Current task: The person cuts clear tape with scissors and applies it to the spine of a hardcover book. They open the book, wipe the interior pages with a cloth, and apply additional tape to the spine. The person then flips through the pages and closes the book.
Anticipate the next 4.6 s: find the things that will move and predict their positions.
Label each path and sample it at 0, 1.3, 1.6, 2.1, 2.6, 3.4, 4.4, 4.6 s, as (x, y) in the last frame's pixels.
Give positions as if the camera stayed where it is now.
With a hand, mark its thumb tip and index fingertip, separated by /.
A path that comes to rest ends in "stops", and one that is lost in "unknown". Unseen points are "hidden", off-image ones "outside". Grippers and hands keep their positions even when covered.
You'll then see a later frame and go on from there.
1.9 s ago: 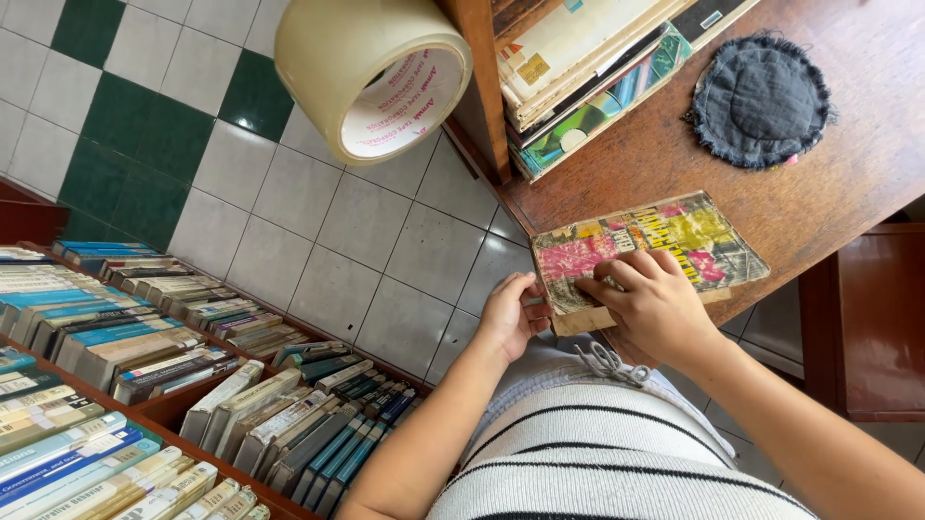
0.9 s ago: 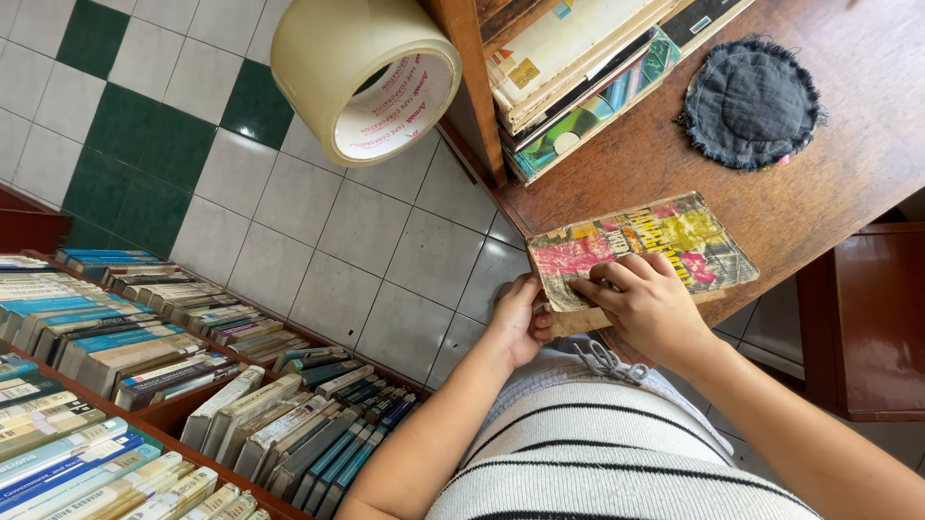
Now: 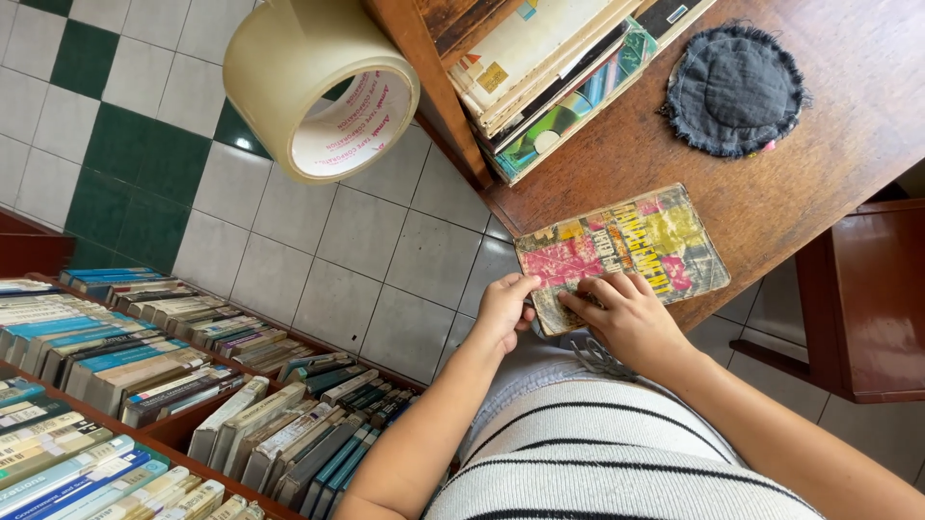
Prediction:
worn book with pink and yellow cover: (622, 257) (595, 220) (595, 220) (597, 219) (595, 231) (596, 233) (585, 230) (591, 225)
round dark denim cloth: (734, 90) (734, 90) (734, 90) (734, 90) (734, 90) (751, 159) (608, 241) (706, 205)
left hand: (539, 280)/(534, 288) (509, 206)/(508, 208) (507, 211)/(506, 210) (506, 213)/(506, 212) (510, 230)/(512, 230) stops
right hand: (585, 316)/(569, 300) (670, 308)/(669, 269) (680, 299)/(671, 279) (689, 280)/(684, 276) (672, 301)/(668, 255) (740, 174)/(757, 180) (617, 269)/(606, 228) (707, 229)/(709, 198)

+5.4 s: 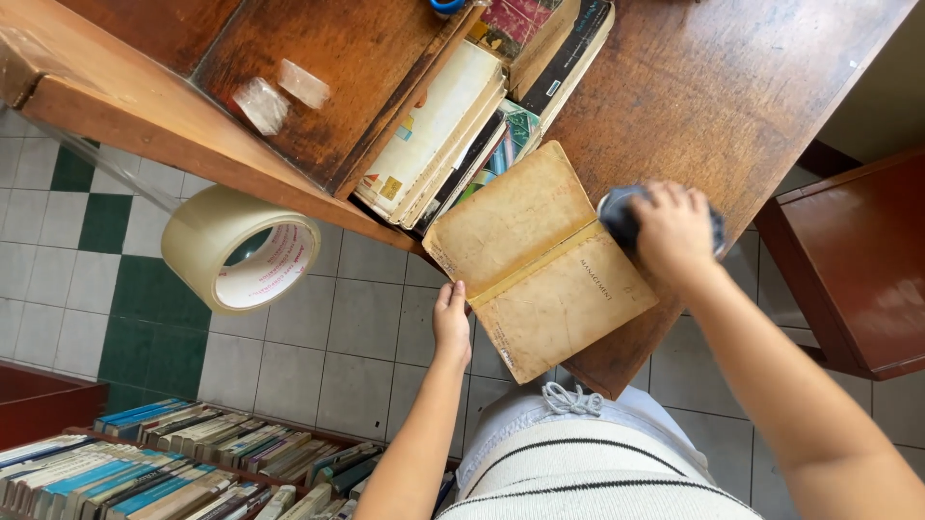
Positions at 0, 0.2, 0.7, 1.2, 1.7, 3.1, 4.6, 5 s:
worn book with pink and yellow cover: (539, 261) (538, 262) (555, 277) (598, 282) (603, 272) (600, 279) (602, 316) (537, 304)
round dark denim cloth: (643, 217) (699, 179) stops
left hand: (458, 282)/(462, 282) (479, 290)/(473, 289) (500, 303)/(493, 298) (532, 293)/(521, 291) (531, 267)/(519, 258) (537, 320)/(523, 289) (511, 311)/(512, 277) (383, 295)/(399, 281)
right hand: (644, 224)/(627, 195) (620, 213)/(613, 175) (594, 241)/(599, 241) (657, 241)/(658, 247) (669, 238)/(667, 243) (672, 249)/(672, 234) (696, 302)/(689, 292) (657, 170)/(632, 188)

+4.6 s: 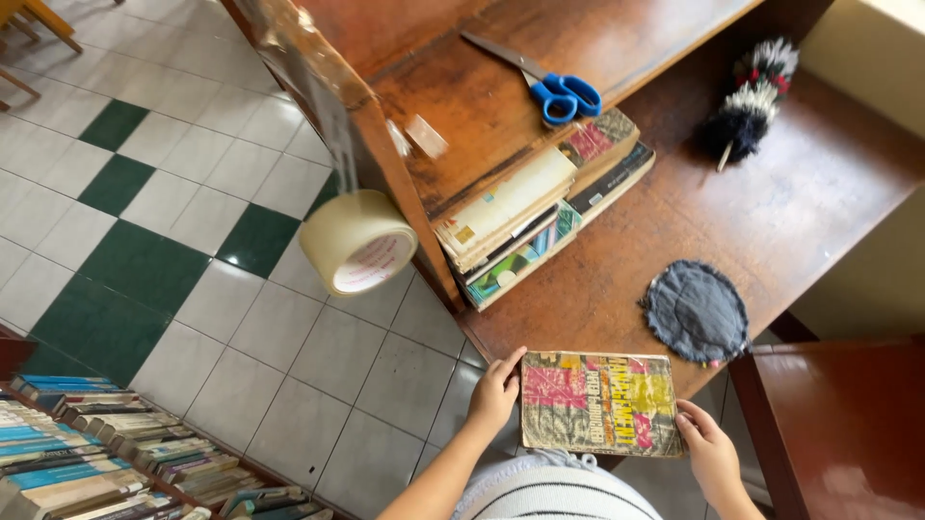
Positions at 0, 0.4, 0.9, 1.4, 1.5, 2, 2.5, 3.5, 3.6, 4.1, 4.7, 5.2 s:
worn book with pink and yellow cover: (598, 403) (576, 370) stops
blue-handled scissors: (541, 81) (541, 81) (541, 81) (560, 83) (568, 91) (563, 21) (448, 180) (387, 167) (388, 171) outside (513, 89) (513, 89)
strip of clear tape: hidden hidden hidden (297, 112) (280, 120) (214, 107) (223, 125) (232, 129) (233, 132) (220, 299) (477, 336) (580, 415)
left hand: (513, 378)/(523, 346) (408, 327)/(425, 319) (316, 124)/(363, 152) (288, 153)/(276, 175) (267, 162)/(252, 186) (198, 154)/(183, 176) (210, 161)/(193, 178) (223, 160)/(209, 175) (223, 161)/(206, 179) (161, 305)/(172, 328) (469, 346)/(463, 359) (577, 420)/(568, 425)
right hand: (680, 415)/(673, 405) (675, 289)/(650, 298) (562, 107)/(571, 91) (560, 120)/(583, 130) (575, 121)/(587, 132) (534, 193)/(478, 144) (458, 202)/(467, 278) (379, 189)/(418, 249) (382, 204)/(416, 256) (582, 63)/(603, 59) (523, 182)/(513, 144) (591, 421)/(584, 390)

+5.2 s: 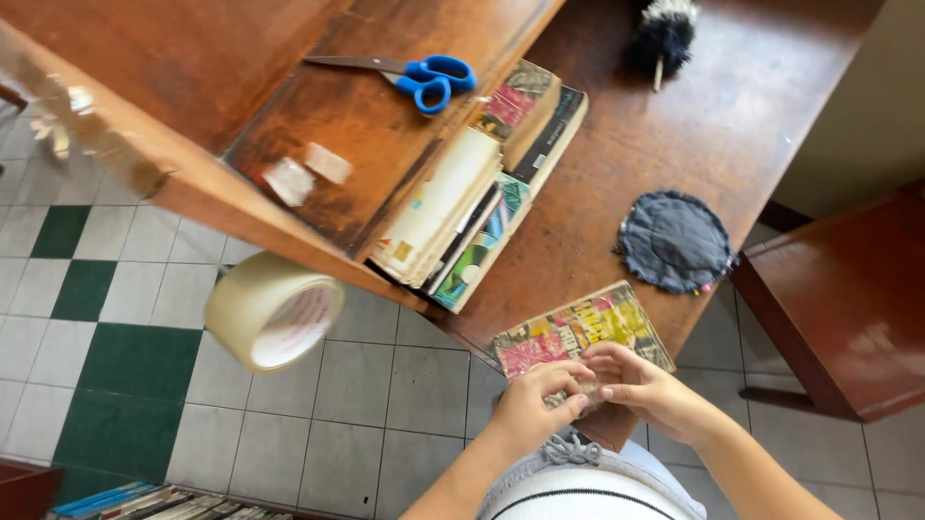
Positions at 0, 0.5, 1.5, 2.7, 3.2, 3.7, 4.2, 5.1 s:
worn book with pink and yellow cover: (581, 335) (583, 352) (596, 362) (547, 335) stops
strip of clear tape: (584, 390) (666, 354) (736, 340) (535, 349) (530, 350) (530, 351) stops
left hand: (581, 398)/(574, 406) (543, 432)/(547, 387) (519, 401)/(511, 385) (489, 341)/(500, 330) (490, 339)/(501, 328) (497, 343)/(502, 328) (516, 360)/(505, 339) (528, 369)/(505, 342)
right hand: (598, 392)/(583, 361) (693, 353)/(692, 343) (739, 328)/(744, 328) (550, 342)/(552, 327) (546, 346)/(547, 329) (546, 348)/(547, 334) (539, 356)/(540, 341) (533, 361)/(539, 344)

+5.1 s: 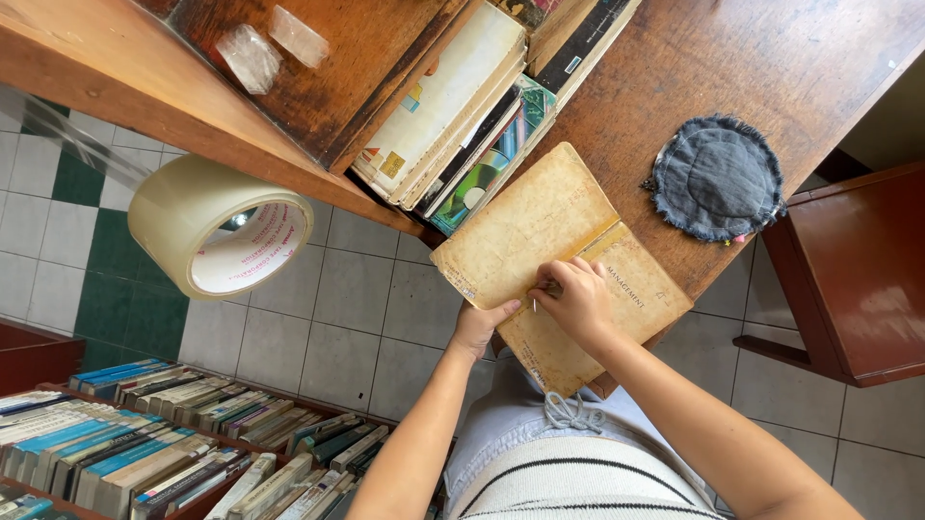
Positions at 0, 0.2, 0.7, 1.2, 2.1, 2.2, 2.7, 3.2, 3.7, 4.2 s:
right hand: (533, 298)/(543, 282) (533, 298)/(544, 282) (545, 285)/(554, 273) (542, 312)/(537, 295) (549, 314)/(540, 294) (542, 319)/(535, 299) (559, 294)/(554, 278) (547, 295)/(549, 291) (571, 283)/(573, 274) (561, 299)/(560, 278)

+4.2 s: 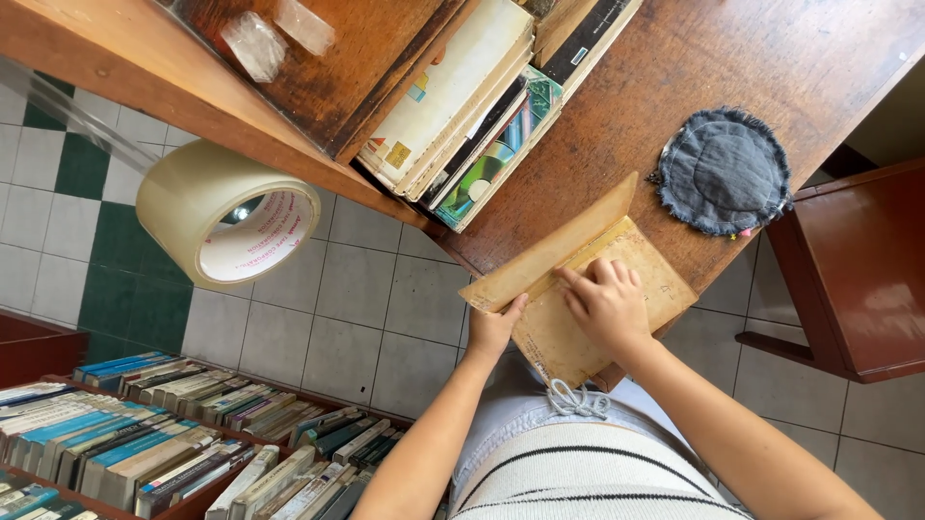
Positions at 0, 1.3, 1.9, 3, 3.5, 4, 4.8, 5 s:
worn book with pink and yellow cover: (572, 272) (589, 302) (593, 307) (580, 276) (580, 276) (608, 276) (601, 283) (599, 255)
black, white and red duster: hidden hidden outside outside outside (714, 110) (851, 116) (826, 82)
left hand: (532, 296)/(513, 284) (501, 351)/(515, 309) (484, 330)/(541, 303) unknown
right hand: (565, 292)/(564, 271) (660, 267)/(672, 236) (694, 305)/(681, 321) outside (740, 37)/(732, 35) (727, 230)/(714, 212) (867, 233)/(850, 253) (827, 245)/(822, 263)

